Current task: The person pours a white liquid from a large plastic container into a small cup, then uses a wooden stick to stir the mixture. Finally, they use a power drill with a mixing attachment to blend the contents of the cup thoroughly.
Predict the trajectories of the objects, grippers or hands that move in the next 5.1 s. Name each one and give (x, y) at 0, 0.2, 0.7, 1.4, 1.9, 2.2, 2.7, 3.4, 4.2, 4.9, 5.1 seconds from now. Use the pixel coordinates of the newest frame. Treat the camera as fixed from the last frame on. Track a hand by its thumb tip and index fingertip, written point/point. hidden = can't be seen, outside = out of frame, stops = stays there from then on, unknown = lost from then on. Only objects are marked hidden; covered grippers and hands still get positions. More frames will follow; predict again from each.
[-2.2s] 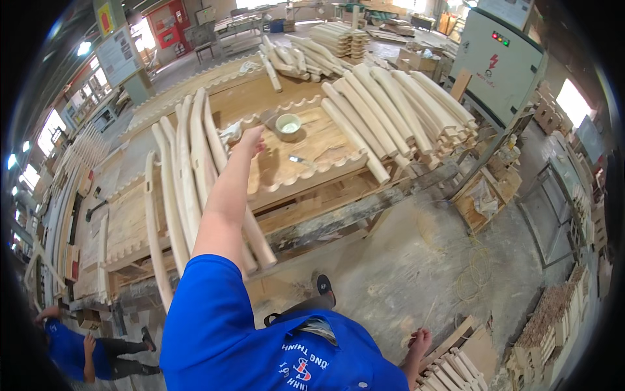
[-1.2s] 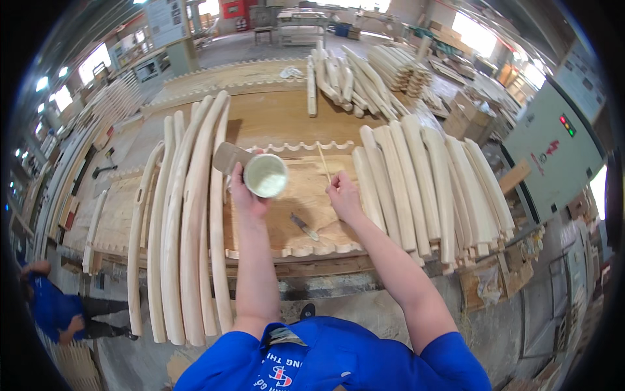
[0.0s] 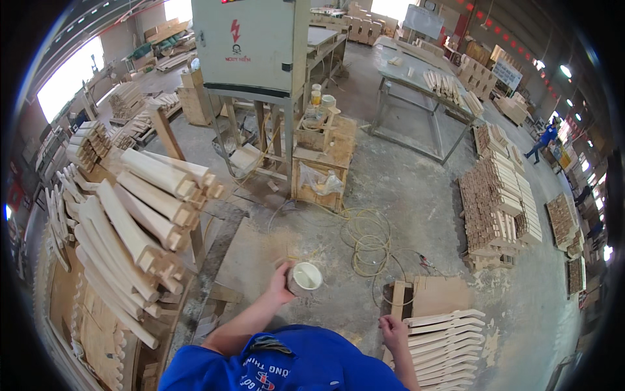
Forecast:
small cup with flat wooden tab: (305, 278) (292, 252) (270, 155) (215, 149) (177, 141) (156, 133) (150, 129) (144, 118) (168, 75) (172, 71) (176, 70)
yellowish plastic jerrycan: hidden hidden hidden hidden hidden (257, 35) (257, 35) (257, 35) (257, 35) (271, 44) (273, 41)
left hand: (290, 261)/(302, 261) (279, 241)/(291, 240) (257, 150)/(261, 148) (205, 150)/(209, 145) (171, 142)/(175, 137) (154, 136)/(157, 131) (145, 131)/(149, 130) (141, 118)/(143, 119) (164, 74)/(166, 76) (169, 71)/(170, 71) (173, 69)/(174, 70)
right hand: (379, 319)/(379, 319) (360, 289)/(360, 289) (387, 285)/(389, 288) (298, 151)/(297, 154) (235, 138)/(236, 141) (201, 133)/(202, 135) (181, 124)/(182, 126) (194, 100)/(196, 102) (238, 35)/(239, 36) (265, 24)/(269, 24) (265, 23)/(269, 23)

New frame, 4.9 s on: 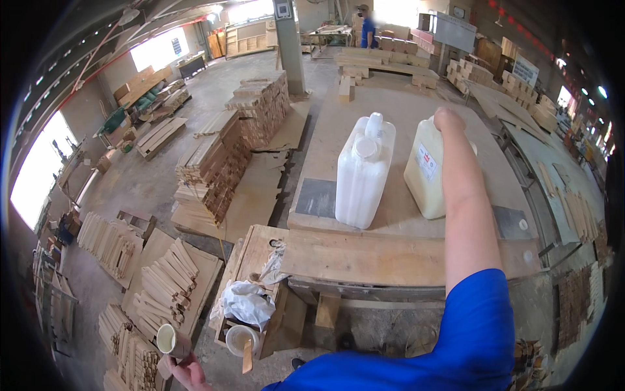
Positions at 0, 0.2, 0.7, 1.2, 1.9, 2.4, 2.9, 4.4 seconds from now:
small cup with flat wooden tab: (172, 341) (176, 323) (187, 307) (196, 317) (224, 340) (302, 334) (323, 355) (327, 372)
yellowish plastic jerrycan: (432, 168) (445, 168) (460, 227) (452, 202) (461, 199) stops
white plastic jerrycan: (364, 173) (364, 173) (364, 173) (364, 173) (370, 175) (360, 204) (351, 267) (357, 275)
left hand: (166, 352)/(167, 344) (169, 333)/(172, 326) (176, 317)/(183, 309) (183, 325)/(191, 316) (211, 349)/(215, 340) (281, 333)/(286, 322) (304, 352)/(308, 343) (310, 365)/(315, 356)
right hand: (440, 113)/(442, 111) (460, 121)/(463, 120) (477, 260)/(481, 259) (455, 235)/(462, 234) (371, 107)/(380, 108) (368, 173)/(378, 166) (360, 286)/(359, 283) (368, 314)/(368, 308)

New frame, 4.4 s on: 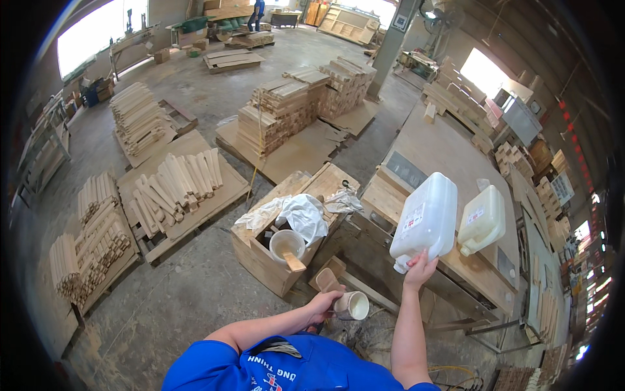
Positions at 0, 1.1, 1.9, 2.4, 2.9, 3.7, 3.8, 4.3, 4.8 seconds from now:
small cup with flat wooden tab: (353, 306) (364, 289) (372, 278) (378, 278) stops
white plastic jerrycan: (425, 221) (426, 224) (424, 232) stops
left hand: (342, 292)/(346, 288) (358, 277)/(359, 278) (362, 270)/(366, 272) (368, 269)/(372, 271) stops
right hand: (426, 250)/(426, 247) (424, 259)/(425, 254) (413, 271)/(417, 266) (410, 274)/(410, 270) stops

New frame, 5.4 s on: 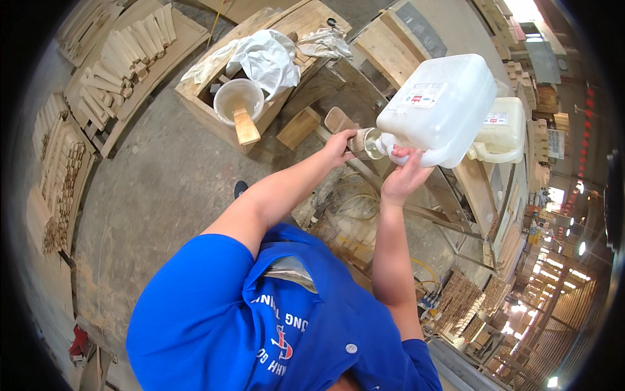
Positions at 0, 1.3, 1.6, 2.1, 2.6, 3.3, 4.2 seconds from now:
small cup with flat wooden tab: (367, 144) (444, 87) (462, 78) (444, 73) (420, 59) (425, 97) (370, 175)
yellowish plastic jerrycan: (501, 130) (501, 130) (501, 130) (501, 130) (501, 130) (500, 129) (482, 160)
white plastic jerrycan: (436, 109) (476, 71) (474, 66) (473, 60) (480, 59) stops
left hand: (355, 130)/(360, 129) (429, 71)/(423, 61) (450, 64)/(443, 53) (429, 55)/(435, 56) (411, 41)/(427, 49) (425, 70)/(430, 73) (366, 146)/(373, 149)
right hand: (421, 152)/(420, 146) (532, 66)/(512, 56) (532, 62)/(507, 50) (532, 60)/(510, 49) (529, 54)/(524, 60) (509, 152)/(502, 149) (472, 184)/(464, 183)

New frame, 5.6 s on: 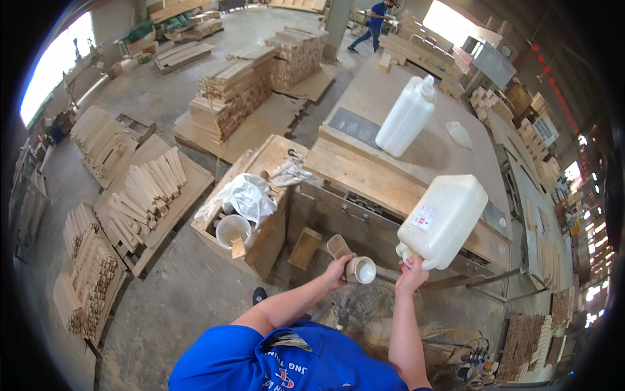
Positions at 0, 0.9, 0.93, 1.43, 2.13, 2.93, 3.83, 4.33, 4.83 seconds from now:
small cup with flat wooden tab: (360, 270) (389, 256) stops
yellowish plastic jerrycan: (442, 222) (403, 216) (403, 216) (403, 215) (400, 216) (425, 210) (410, 212) stops
left hand: (351, 253)/(356, 254) (378, 243)/(383, 249) stops

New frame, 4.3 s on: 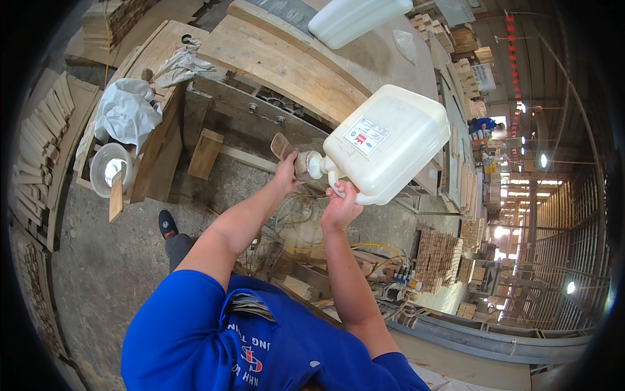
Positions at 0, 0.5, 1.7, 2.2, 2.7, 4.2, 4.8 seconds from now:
yellowish plastic jerrycan: (387, 144) (387, 146) (387, 146) (388, 146) (387, 147) (393, 131) (391, 129)
right hand: (351, 184)/(350, 183) (351, 184)/(351, 183) (350, 184)/(350, 183) (349, 184)/(348, 185) (350, 184)/(348, 185) (394, 160)/(372, 163) (393, 158)/(371, 160)

